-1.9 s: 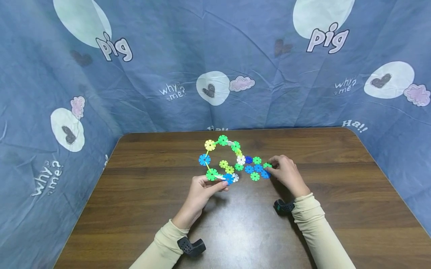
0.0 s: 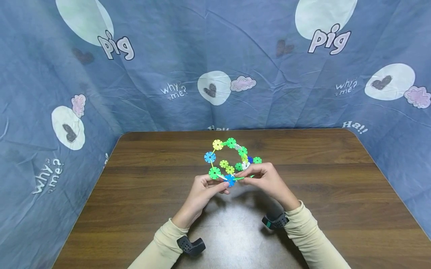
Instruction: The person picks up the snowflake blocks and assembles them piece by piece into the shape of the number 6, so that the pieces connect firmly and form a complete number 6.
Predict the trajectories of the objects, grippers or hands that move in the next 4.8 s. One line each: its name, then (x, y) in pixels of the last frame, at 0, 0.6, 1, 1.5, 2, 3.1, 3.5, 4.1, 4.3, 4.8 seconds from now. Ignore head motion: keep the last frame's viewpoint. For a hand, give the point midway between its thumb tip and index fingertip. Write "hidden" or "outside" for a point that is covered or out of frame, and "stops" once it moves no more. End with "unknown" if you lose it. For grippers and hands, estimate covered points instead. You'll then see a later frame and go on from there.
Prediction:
green snowflake block: (255, 177) (255, 177) (255, 177) (255, 177) (255, 177) (252, 171) (245, 175) (242, 177) stops
right hand: (233, 179) (229, 181) (228, 181) (229, 177) (246, 172) (246, 170) (239, 172) (236, 175) stops

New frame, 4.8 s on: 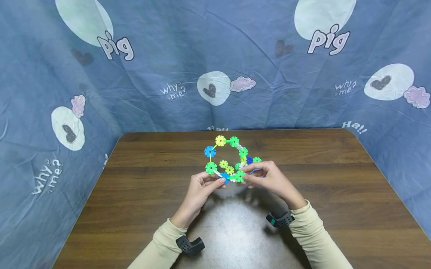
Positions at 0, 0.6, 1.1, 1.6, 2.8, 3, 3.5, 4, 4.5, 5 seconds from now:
green snowflake block: (232, 177) (222, 177) (220, 175) (219, 175) (220, 176) (221, 176) (222, 177) (222, 178) (216, 172) (218, 174)
green snowflake block: (240, 176) (230, 179) (228, 178) (227, 178) (227, 179) (228, 180) (229, 181) (229, 183) (225, 176) (226, 177)
blue snowflake block: hidden hidden hidden (265, 177) (246, 176) (242, 177) (239, 180) (235, 183) (233, 174) (234, 176)
right hand: (236, 176) (226, 180) (236, 173) (255, 177) (243, 175) (239, 177) (234, 180) (232, 183) (237, 178) (239, 168)

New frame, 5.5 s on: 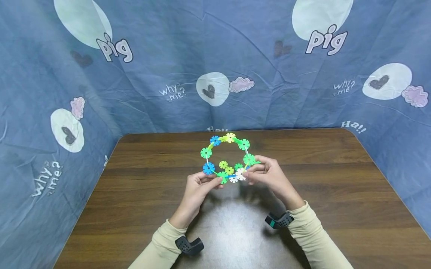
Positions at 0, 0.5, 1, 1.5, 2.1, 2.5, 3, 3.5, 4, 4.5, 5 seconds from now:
multicolored snowflake block assembly: (227, 157) (227, 158) (226, 158) (227, 159) (231, 160) (234, 164) (232, 171) (232, 174) (230, 182) (227, 200) (221, 210)
green snowflake block: (215, 174) (215, 173) (215, 173) (216, 175) (219, 176) (220, 177) (220, 186) (219, 187) (216, 194) (209, 203) hidden
green snowflake block: (224, 177) (222, 176) (222, 177) (224, 179) (226, 180) (226, 183) (226, 190) (226, 192) (221, 199) (210, 210) (201, 209)
blue snowflake block: (232, 176) (230, 176) (230, 176) (232, 179) (234, 181) (235, 184) (234, 190) (234, 192) (229, 201) (217, 216) (203, 218)
left hand: (215, 178) (214, 177) (214, 178) (215, 179) (217, 181) (214, 175) (205, 170) (206, 171) (205, 173) (208, 178) (215, 182)
right hand: (240, 169) (238, 169) (237, 169) (235, 173) (241, 163) (243, 162) (242, 167) (243, 169) (241, 178) (243, 178) (251, 170)

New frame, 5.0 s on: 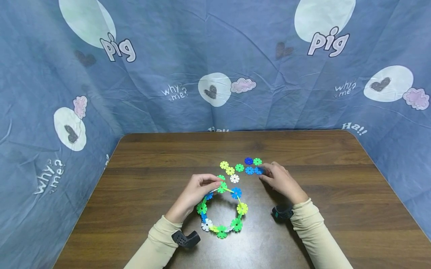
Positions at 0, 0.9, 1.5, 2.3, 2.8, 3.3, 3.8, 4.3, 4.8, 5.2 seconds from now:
blue snowflake block: (259, 170) (242, 180) (234, 186) (232, 189) stops
right hand: (252, 171) (239, 180) (232, 187) (228, 190) (231, 181) (229, 178) (229, 183) (231, 183) stops

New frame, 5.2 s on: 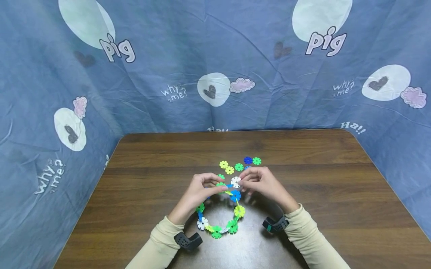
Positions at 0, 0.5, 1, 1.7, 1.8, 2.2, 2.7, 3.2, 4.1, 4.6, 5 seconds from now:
multicolored snowflake block assembly: (220, 210) (222, 211) (227, 217) (229, 225) (230, 224) (233, 221) (234, 221) (234, 223) (235, 222) (233, 227) (232, 231)
green snowflake block: hidden hidden hidden (209, 226) (210, 226) (215, 227) (216, 227) (217, 230) (216, 228) (214, 232) (212, 235)
green snowflake block: (201, 208) (201, 208) (207, 219) (210, 234) (211, 235) (217, 236) (218, 236) (220, 238) (219, 236) (217, 241) (214, 244)
blue snowflake block: (201, 216) (202, 216) (210, 228) (216, 243) (217, 242) (224, 242) (226, 242) (227, 244) (226, 242) (223, 247) (220, 251)
blue snowflake block: (230, 186) (229, 187) (229, 190) (225, 196) (224, 194) (224, 194) (223, 194) (225, 195) (225, 195) (224, 200) (224, 203)
white snowflake block: (236, 182) (236, 182) (235, 183) (229, 188) (228, 187) (227, 186) (226, 186) (227, 187) (228, 187) (227, 192) (229, 196)
green snowflake block: (257, 161) (257, 161) (257, 161) (257, 161) (257, 161) (256, 160) (258, 163) (252, 166) (233, 177) (231, 184) (233, 187)
right hand: (233, 181) (232, 180) (231, 180) (230, 176) (238, 169) (247, 160) (251, 163) (246, 165) (229, 177) (228, 183) (228, 188)

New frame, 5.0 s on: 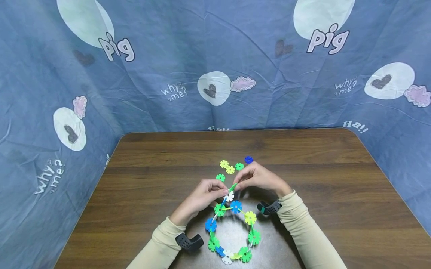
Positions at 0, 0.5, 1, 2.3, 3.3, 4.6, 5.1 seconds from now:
multicolored snowflake block assembly: (232, 232) (231, 231) (229, 229) (229, 228) (228, 224) (225, 225) (225, 229)
green snowflake block: (212, 235) (210, 234) (209, 234) (208, 231) (208, 228) (205, 229) (205, 235)
green snowflake block: (214, 244) (212, 243) (211, 243) (210, 240) (210, 237) (207, 238) (207, 244)
blue snowflake block: (220, 251) (218, 251) (218, 249) (218, 247) (217, 244) (214, 244) (215, 250)
white snowflake block: (229, 196) (229, 196) (224, 194) (224, 192) (223, 190) (221, 191) (221, 194)
green snowflake block: (233, 188) (233, 188) (227, 185) (227, 184) (227, 182) (224, 183) (223, 186)
blue snowflake block: hidden hidden (246, 169) (240, 171) (230, 174) (227, 176) (225, 179)
left hand: (223, 192) (223, 191) (220, 184) (220, 183) stops
right hand: (228, 187) (227, 187) (236, 170) (235, 168) (225, 173) (223, 176) (220, 177)

